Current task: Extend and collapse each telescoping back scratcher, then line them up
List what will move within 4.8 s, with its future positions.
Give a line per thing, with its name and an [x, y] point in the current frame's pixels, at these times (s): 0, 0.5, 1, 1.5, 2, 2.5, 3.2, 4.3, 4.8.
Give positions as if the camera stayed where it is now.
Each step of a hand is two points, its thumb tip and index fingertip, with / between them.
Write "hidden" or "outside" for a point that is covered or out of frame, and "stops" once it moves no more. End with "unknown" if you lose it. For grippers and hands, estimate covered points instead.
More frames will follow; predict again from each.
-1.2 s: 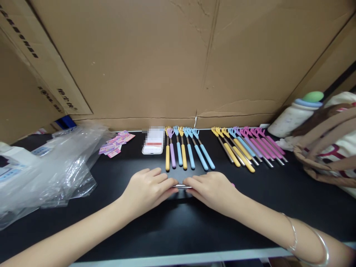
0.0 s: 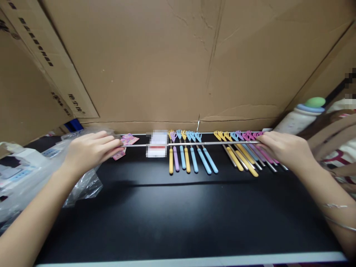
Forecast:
pink telescoping back scratcher: [195, 144] [193, 144] [191, 142] [191, 140] [193, 141] [190, 141] [190, 145] [186, 146] [185, 145]
left hand: [120, 146]/[116, 145] [116, 144]/[109, 146] [108, 142]/[109, 138] [113, 141]/[117, 134] [120, 143]/[122, 140] [117, 141]/[118, 138] [118, 145]/[120, 140] [124, 148]/[124, 145] [123, 147]/[124, 145]
right hand: [255, 143]/[258, 142] [255, 145]/[258, 142] [257, 144]/[260, 145] [255, 142]/[253, 139] [256, 142]/[254, 139] [254, 145]/[251, 142] [262, 149]/[258, 147] [245, 149]/[243, 148] [246, 148]/[243, 146]

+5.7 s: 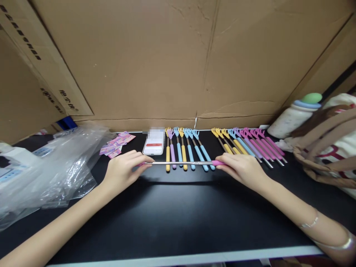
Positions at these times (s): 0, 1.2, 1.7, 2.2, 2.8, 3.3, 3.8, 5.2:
pink telescoping back scratcher: [187, 163] [191, 171] [192, 170] [192, 172] [202, 164] [214, 151] [201, 152] [190, 166]
right hand: [218, 166]/[218, 163] [214, 170]/[210, 166] [214, 170]/[211, 165] [215, 170]/[212, 165] [218, 165]/[217, 160] [230, 155]/[228, 150] [225, 157]/[222, 151] [192, 167]/[191, 164]

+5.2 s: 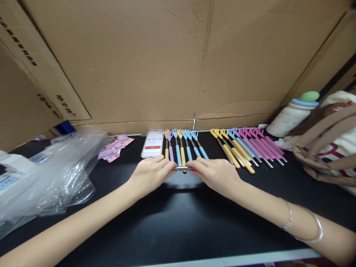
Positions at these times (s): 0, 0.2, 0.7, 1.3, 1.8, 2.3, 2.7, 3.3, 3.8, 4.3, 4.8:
pink telescoping back scratcher: [189, 168] [189, 171] [190, 161] [194, 154] [193, 144] [191, 141] [191, 136] [186, 136] [186, 136] [187, 136] [183, 136]
left hand: [175, 168]/[170, 168] [175, 171]/[170, 172] [157, 162]/[152, 164] [135, 155]/[132, 156] [117, 147]/[112, 149] [103, 144]/[102, 144] [94, 140]/[91, 140] [95, 141]/[94, 139] [97, 139]/[93, 134] [89, 138]/[87, 130] [83, 137]/[86, 131]
right hand: [191, 169]/[190, 166] [190, 171]/[190, 169] [206, 162]/[213, 162] [235, 152]/[239, 150] [249, 144]/[250, 139] [255, 140]/[258, 136] [272, 131]/[273, 130] [267, 136]/[268, 133] [268, 139]/[267, 135] [281, 133]/[283, 126] [276, 131]/[279, 127]

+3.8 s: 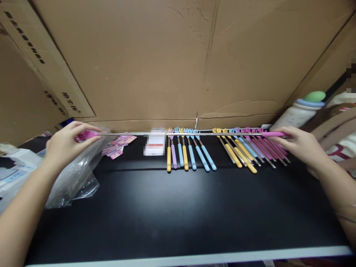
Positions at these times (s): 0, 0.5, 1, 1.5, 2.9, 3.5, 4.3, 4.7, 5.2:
pink telescoping back scratcher: [188, 134] [189, 134] [185, 135] [182, 137] [190, 151] [188, 166] [186, 185] [186, 165] [185, 138]
left hand: [101, 136]/[97, 131] [94, 135]/[92, 127] [88, 134]/[90, 128] [93, 133]/[94, 133] [139, 154]/[138, 145] [157, 173]/[158, 162] [164, 185]/[168, 181] [148, 166]/[149, 165] [107, 147]/[108, 145]
right hand: [272, 139]/[270, 136] [285, 133]/[287, 126] [279, 131]/[282, 128] [278, 131]/[279, 131] [241, 154]/[239, 154] [215, 168]/[207, 165] [192, 188]/[192, 181] [207, 167]/[214, 165] [253, 135]/[257, 137]

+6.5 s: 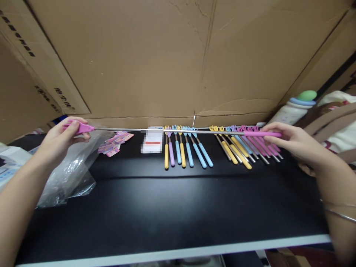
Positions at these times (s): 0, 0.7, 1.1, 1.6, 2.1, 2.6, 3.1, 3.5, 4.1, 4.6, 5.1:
pink telescoping back scratcher: [174, 131] [176, 133] [172, 137] [177, 160] [181, 165] [182, 166] [191, 183] [191, 165] [186, 146] [182, 142] [181, 140]
left hand: [83, 120]/[85, 124] [95, 129]/[95, 129] [82, 133]/[80, 131] [142, 157]/[142, 159] [153, 165]/[156, 165] [154, 169]/[156, 168] [165, 185]/[173, 182] [150, 168]/[155, 166] [105, 152]/[106, 154] [106, 148]/[109, 147] [104, 146]/[104, 144]
right hand: [264, 139]/[262, 133] [273, 123]/[270, 129] [279, 126]/[281, 132] [219, 159]/[215, 164] [213, 166]/[209, 167] [212, 163]/[209, 162] [201, 184]/[193, 179] [211, 165]/[208, 163] [252, 143]/[247, 143] [247, 142]/[244, 142] [247, 140]/[244, 139]

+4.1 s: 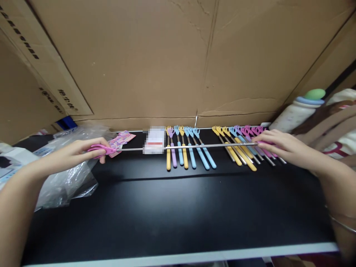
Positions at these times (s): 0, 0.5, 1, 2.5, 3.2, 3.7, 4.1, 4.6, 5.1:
pink telescoping back scratcher: [188, 147] [184, 143] [183, 141] [189, 163] [193, 184] [194, 186] [191, 160] [187, 148] [185, 149]
left hand: [107, 154]/[108, 155] [108, 149]/[111, 148] [107, 147]/[107, 145] [145, 166]/[146, 168] [168, 185]/[169, 186] [172, 188]/[171, 188] [145, 163]/[145, 166] [113, 150]/[114, 156] [107, 149]/[108, 152]
right hand: [258, 144]/[251, 144] [252, 143]/[248, 143] [252, 141]/[249, 140] [222, 162]/[219, 158] [205, 182]/[199, 177] [202, 185]/[195, 181] [220, 161]/[219, 161] [251, 148]/[248, 148] [251, 153]/[248, 150]

